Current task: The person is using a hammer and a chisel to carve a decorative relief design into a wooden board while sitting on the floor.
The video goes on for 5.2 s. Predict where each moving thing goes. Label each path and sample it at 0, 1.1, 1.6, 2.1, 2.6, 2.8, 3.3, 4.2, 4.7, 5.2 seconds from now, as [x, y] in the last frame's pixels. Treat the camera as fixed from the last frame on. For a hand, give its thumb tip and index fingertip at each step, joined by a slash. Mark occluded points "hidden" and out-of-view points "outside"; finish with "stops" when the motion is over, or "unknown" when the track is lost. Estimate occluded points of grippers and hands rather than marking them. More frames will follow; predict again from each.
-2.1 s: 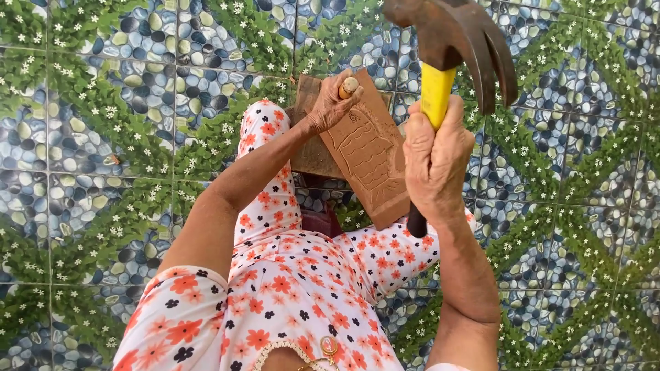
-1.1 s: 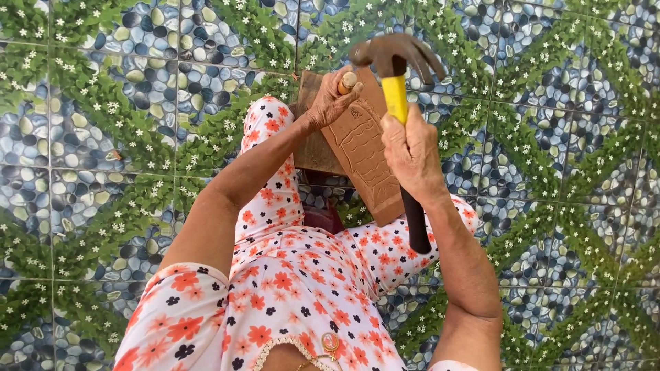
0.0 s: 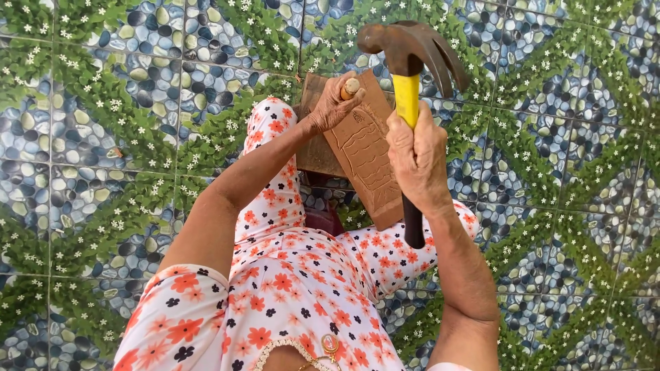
claw hammer with yellow and black handle: [407, 101] [410, 104] [403, 150] [389, 189] [389, 189] [389, 187] [386, 187] [386, 185] [385, 184] [407, 144]
chisel with wooden handle: [349, 91] [351, 93] [341, 96] [305, 103] [304, 96] [307, 98] [313, 100] [319, 100] [321, 96] [332, 97]
left hand: [366, 92]/[355, 94] [367, 95]/[357, 95] [361, 103]/[345, 107] [325, 109]/[319, 104] [323, 96]/[319, 91] [322, 109]/[322, 99] [329, 107]/[324, 100] [330, 108]/[325, 100] [330, 107]/[326, 97] [334, 105]/[334, 96]
right hand: [401, 119]/[392, 124] [399, 122]/[395, 130] [395, 158]/[392, 155] [383, 195]/[380, 189] [382, 195]/[381, 189] [381, 195]/[397, 176] [379, 195]/[394, 172] [380, 196]/[394, 172] [379, 196]/[393, 171] [398, 171]/[426, 135]

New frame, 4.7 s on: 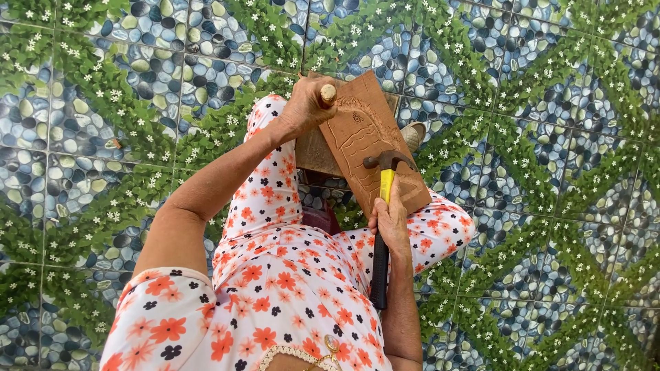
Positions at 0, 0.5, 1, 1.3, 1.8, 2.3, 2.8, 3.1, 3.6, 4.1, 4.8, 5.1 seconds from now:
claw hammer with yellow and black handle: [386, 189] [411, 150] [370, 134] [391, 137] [371, 139] [385, 145] [381, 134] [381, 138] [433, 152] [433, 185] [460, 203] [475, 203]
chisel with wooden handle: [326, 98] [337, 100] [340, 98] [340, 100] [344, 100] [342, 104] [343, 102] [340, 103] [343, 104] [340, 102] [357, 108] [363, 112]
wooden board with carved fish relief: [370, 147] [370, 147] [370, 147] [370, 147] [370, 147] [370, 147] [370, 147] [370, 147] [370, 147] [369, 149] [385, 169] [393, 169]
left hand: [334, 109]/[331, 99] [338, 107]/[339, 98] [332, 105]/[339, 101] [336, 107]/[344, 94] [340, 109]/[342, 98] [338, 112]/[341, 101] [336, 110]/[338, 100] [335, 110]/[340, 97] [337, 112]/[341, 99] [333, 111]/[339, 97] [349, 117]/[354, 105] [357, 122]/[358, 113]
right hand: [379, 200]/[394, 176] [400, 177]/[430, 142] [366, 159]/[385, 123] [386, 163]/[408, 130] [375, 168]/[382, 132] [381, 166]/[399, 124] [380, 155]/[397, 113] [379, 161]/[393, 115] [418, 156]/[422, 152] [413, 191]/[424, 185] [434, 211]/[449, 205] [447, 211]/[461, 205]

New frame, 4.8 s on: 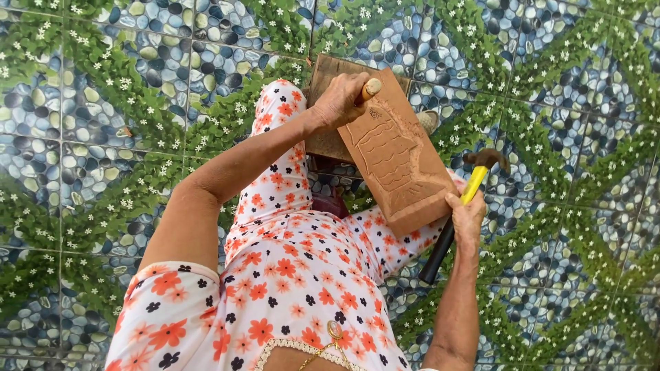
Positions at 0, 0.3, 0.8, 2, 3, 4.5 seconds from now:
claw hammer with yellow and black handle: [471, 189] [487, 188] [464, 160] [413, 132] [434, 141] [433, 140]
chisel with wooden handle: [367, 92] [374, 96] [372, 100] [375, 103] [378, 106] [382, 104]
left hand: [359, 101]/[364, 89] [368, 107]/[369, 96] [370, 115]/[374, 94] [377, 116]/[376, 97] [396, 111]/[379, 114] [403, 107]/[392, 108]
right hand: [445, 197]/[460, 191] [458, 197]/[472, 191] [447, 176]/[440, 171] [404, 150]/[402, 146] [425, 165]/[419, 148] [429, 158]/[413, 155]

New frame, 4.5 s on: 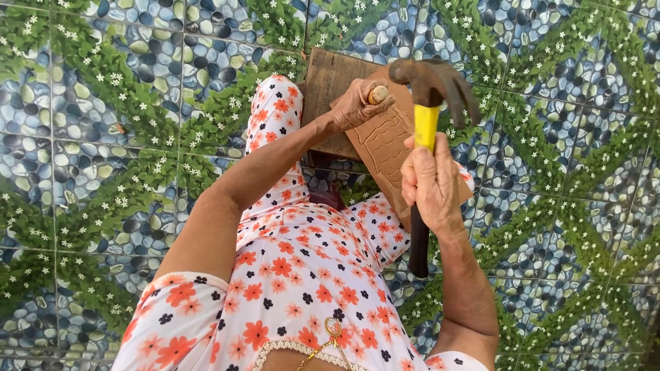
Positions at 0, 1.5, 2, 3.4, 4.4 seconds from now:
claw hammer with yellow and black handle: [426, 131] [452, 132] [442, 131] [432, 130] [474, 129]
left hand: [396, 99]/[385, 100] [396, 96]/[380, 100] [388, 85]/[370, 92] [394, 100]/[382, 103] [392, 104]/[375, 101]
right hand: [422, 150]/[406, 146] [446, 157]/[426, 143] [435, 152]/[420, 148] [426, 152]/[411, 145] [461, 157]/[442, 148]

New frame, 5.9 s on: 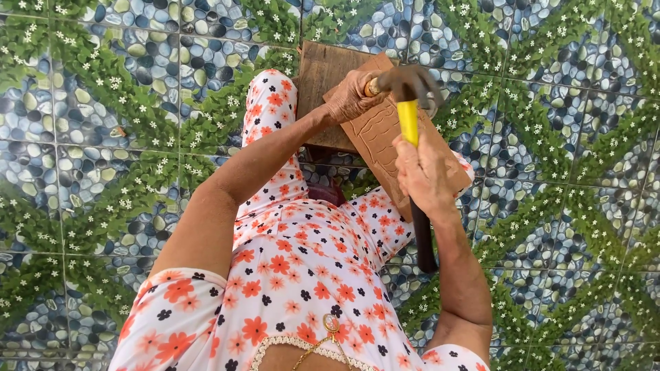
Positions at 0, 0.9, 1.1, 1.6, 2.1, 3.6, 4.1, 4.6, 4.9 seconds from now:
claw hammer with yellow and black handle: [409, 126] [477, 112] [427, 119] [550, 146] [493, 120] [407, 126] [537, 156] [482, 130] [404, 127]
left hand: [387, 95]/[376, 95] [388, 92]/[378, 93] [390, 84]/[369, 86] [384, 82]/[370, 87] [389, 88]/[372, 90] [386, 90]/[387, 88] [384, 93]/[375, 92] [385, 88]/[375, 91] [386, 93]/[390, 82]
right hand: [404, 145]/[393, 148] [461, 138]/[444, 136] [418, 142]/[406, 140] [517, 170]/[491, 148] [477, 146]/[455, 144] [398, 145]/[391, 150] [491, 175]/[465, 168] [463, 158]/[442, 155] [396, 148]/[389, 154]

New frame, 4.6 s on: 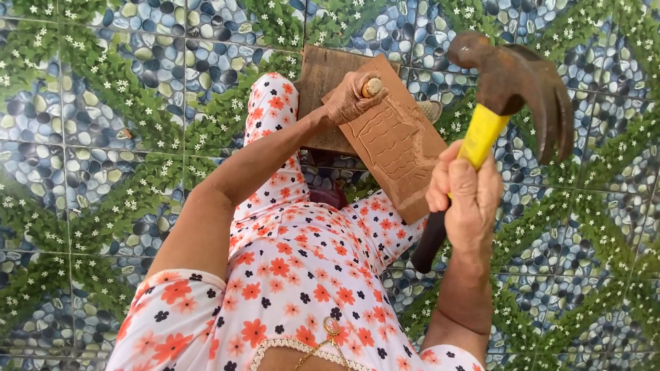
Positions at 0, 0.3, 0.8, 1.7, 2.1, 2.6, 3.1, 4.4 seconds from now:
claw hammer with yellow and black handle: [483, 134] [405, 130] [434, 128] [476, 125] [417, 125] [431, 168] [410, 192] [450, 209]
chisel with wooden handle: [370, 89] [370, 91] [374, 90] [370, 86] [371, 86] [312, 79] [293, 86] [344, 144]
left hand: [387, 91]/[377, 94] [388, 96]/[392, 85] [392, 92]/[376, 95] [390, 89]/[376, 91] [387, 89]/[377, 93] [321, 56]/[314, 71] [270, 51]/[266, 75] [338, 153]/[342, 137]
right hand: [463, 162]/[443, 159] [396, 152]/[390, 158] [411, 151]/[406, 155] [455, 155]/[437, 154] [406, 142]/[403, 155] [417, 178]/[411, 183] [401, 202]/[395, 205] [422, 198]/[447, 204]

